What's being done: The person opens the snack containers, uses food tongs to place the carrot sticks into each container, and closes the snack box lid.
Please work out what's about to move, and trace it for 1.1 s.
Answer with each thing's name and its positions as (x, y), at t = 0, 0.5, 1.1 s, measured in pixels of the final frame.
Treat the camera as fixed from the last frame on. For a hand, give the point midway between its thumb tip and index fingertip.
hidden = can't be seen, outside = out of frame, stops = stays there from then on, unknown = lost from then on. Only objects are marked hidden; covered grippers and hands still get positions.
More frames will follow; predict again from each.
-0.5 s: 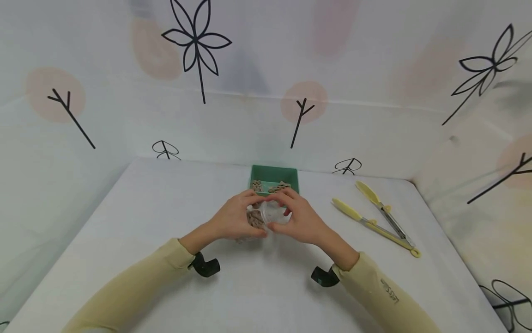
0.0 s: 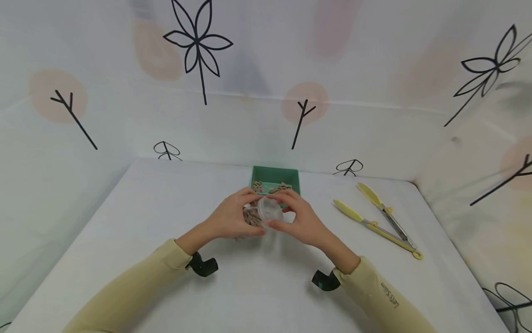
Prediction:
clear round lidded snack container: (261, 214) (250, 207) (238, 205)
left hand: (273, 215) (261, 205) (244, 198)
right hand: (274, 210) (290, 208) (312, 218)

